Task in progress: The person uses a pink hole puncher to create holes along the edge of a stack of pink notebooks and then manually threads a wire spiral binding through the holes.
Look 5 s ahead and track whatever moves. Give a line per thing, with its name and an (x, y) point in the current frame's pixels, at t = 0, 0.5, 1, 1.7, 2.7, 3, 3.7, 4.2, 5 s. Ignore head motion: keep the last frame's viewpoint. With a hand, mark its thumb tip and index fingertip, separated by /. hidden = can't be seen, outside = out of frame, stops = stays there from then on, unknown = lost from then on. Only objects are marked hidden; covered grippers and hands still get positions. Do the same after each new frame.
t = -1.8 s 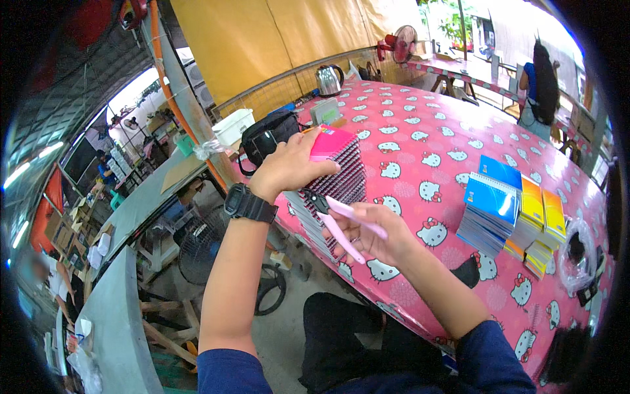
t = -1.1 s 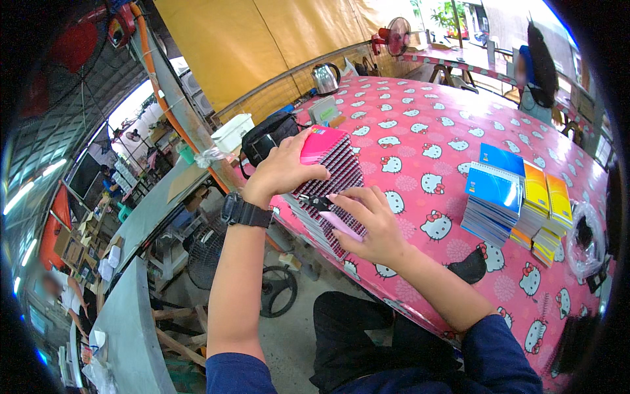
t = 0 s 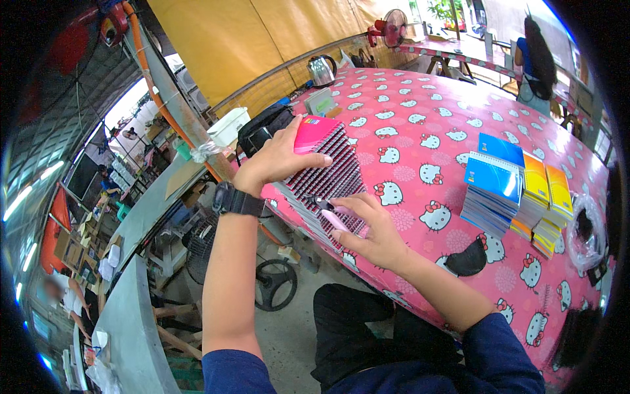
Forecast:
pink-handled pliers: (332, 215) (333, 223) (330, 223) (335, 222) (336, 227) (335, 229) (346, 230) (337, 228) (338, 233)
right hand: (337, 232)/(333, 206) (338, 230)/(328, 213) (337, 238)/(334, 206) (342, 239)/(336, 205) (343, 241)/(338, 212) (342, 243)/(336, 221) (351, 246)/(348, 217) (344, 240)/(336, 226) (347, 247)/(339, 222)

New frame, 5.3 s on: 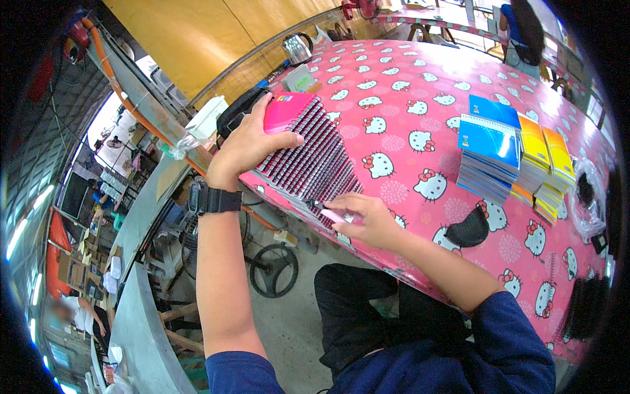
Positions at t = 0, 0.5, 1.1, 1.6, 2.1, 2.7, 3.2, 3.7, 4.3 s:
pink-handled pliers: (329, 213) (333, 219) (337, 222) (336, 221) (337, 217) (336, 224) (331, 222) stops
right hand: (339, 230)/(329, 207) (342, 232)/(328, 206) (341, 220)/(325, 217) (340, 221)/(329, 222) (345, 232)/(335, 204) (344, 233)/(335, 208) stops

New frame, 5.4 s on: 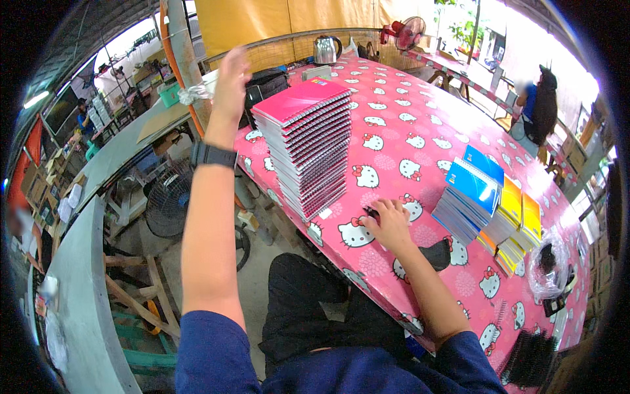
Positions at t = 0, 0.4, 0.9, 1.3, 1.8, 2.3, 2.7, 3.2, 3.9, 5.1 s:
pink-handled pliers: (374, 215) (382, 226) (382, 226) (365, 219) (328, 212) (278, 208) (292, 212) (284, 210) (288, 206) (292, 213)
stack of pink spiral notebooks: (307, 146) (310, 147) (323, 145) (319, 141) (318, 138) (322, 136) (320, 136) (318, 148) stops
left hand: (246, 57)/(250, 58) (271, 178)/(284, 171) (279, 168)/(299, 162) (273, 173)/(281, 162) (321, 207)/(284, 171) (327, 212)/(288, 179) (325, 211)/(288, 179) (316, 210)/(284, 177) (343, 118)/(324, 82) (339, 111)/(339, 97)
right hand: (369, 221)/(376, 206) (340, 200)/(343, 187) (345, 201)/(348, 187) (364, 222)/(385, 189) (354, 214)/(354, 204) (324, 210)/(325, 188) (325, 215)/(329, 197) (322, 216)/(327, 193) (319, 215)/(323, 194) (321, 215)/(319, 213)

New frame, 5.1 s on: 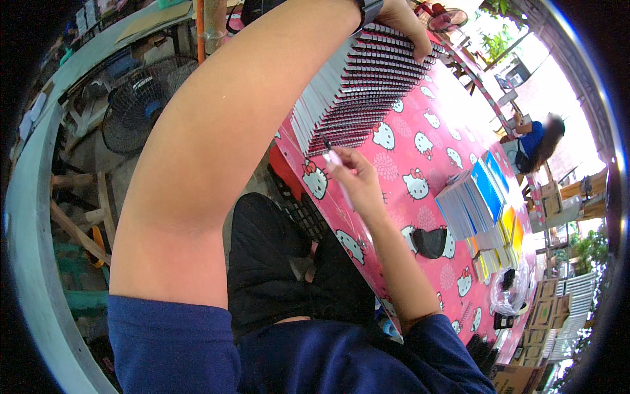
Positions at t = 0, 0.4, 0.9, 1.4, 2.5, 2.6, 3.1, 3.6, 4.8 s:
left hand: (417, 60)/(408, 44) (422, 62)/(427, 47) (423, 58)/(405, 32) (424, 61)/(413, 41) (431, 62)/(434, 50) (422, 55)/(410, 52) (427, 59)/(411, 49) (426, 57)/(419, 46) (432, 63)/(431, 45)
right hand: (333, 163)/(326, 158) (327, 168)/(339, 144) (328, 173)/(339, 149) (325, 174)/(337, 148) (330, 170)/(343, 148) (329, 168)/(341, 146) (328, 177)/(338, 155) (322, 174)/(333, 151) (329, 178)/(338, 155)

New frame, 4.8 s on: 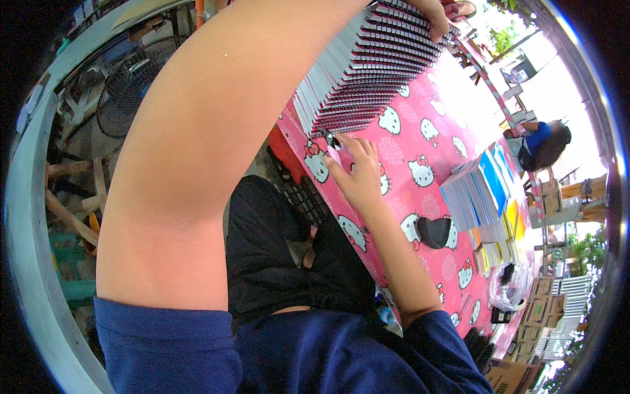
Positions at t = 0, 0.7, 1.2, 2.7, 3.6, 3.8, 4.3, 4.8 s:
pink-handled pliers: (335, 150) (333, 151) (323, 149) (348, 162) (349, 157) (517, 266) (330, 159) (340, 160)
left hand: (445, 44)/(442, 28) (436, 38)/(441, 22) (431, 31)/(429, 14) (421, 38)/outside (427, 44)/outside (431, 48)/outside (424, 44)/outside (435, 34)/(407, 18)
right hand: (330, 161)/(339, 137) (327, 160)/(327, 149) (322, 158)/(326, 137) (328, 153)/(325, 157) (341, 164)/(337, 150) (534, 259)/(524, 264) (324, 171)/(326, 147) (326, 150)/(325, 150)

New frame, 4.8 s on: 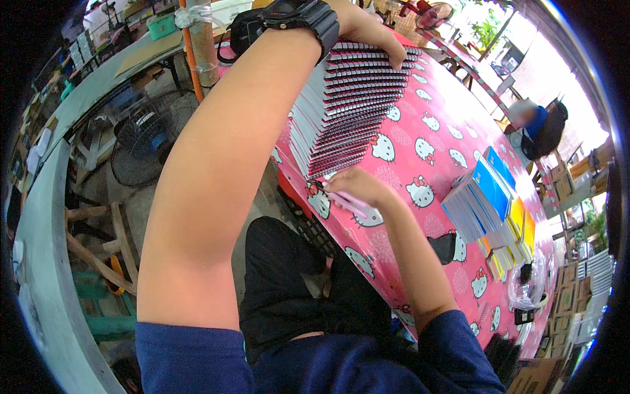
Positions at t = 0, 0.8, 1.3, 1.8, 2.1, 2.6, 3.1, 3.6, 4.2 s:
pink-handled pliers: (340, 197) (404, 206) stops
stack of pink spiral notebooks: (344, 104) (344, 104) (340, 97) (358, 101) (346, 98) (349, 104) (368, 96) (372, 92) (384, 100)
left hand: (403, 64)/(379, 51) (287, 24)/(284, 27) (282, 164)/(292, 151) (303, 167)/(294, 147) (294, 150)/(302, 134) (318, 205)/(317, 189) (306, 57)/(334, 69) (283, 47)/(311, 53) (304, 23)/(325, 27)
right hand: (328, 188)/(328, 188) (366, 161)/(355, 166) (375, 132)/(347, 134) (382, 123)/(360, 126) (341, 182)/(363, 162) (365, 166)/(359, 142) (358, 131)/(395, 102) (398, 125)/(419, 104) (430, 62)/(422, 63)

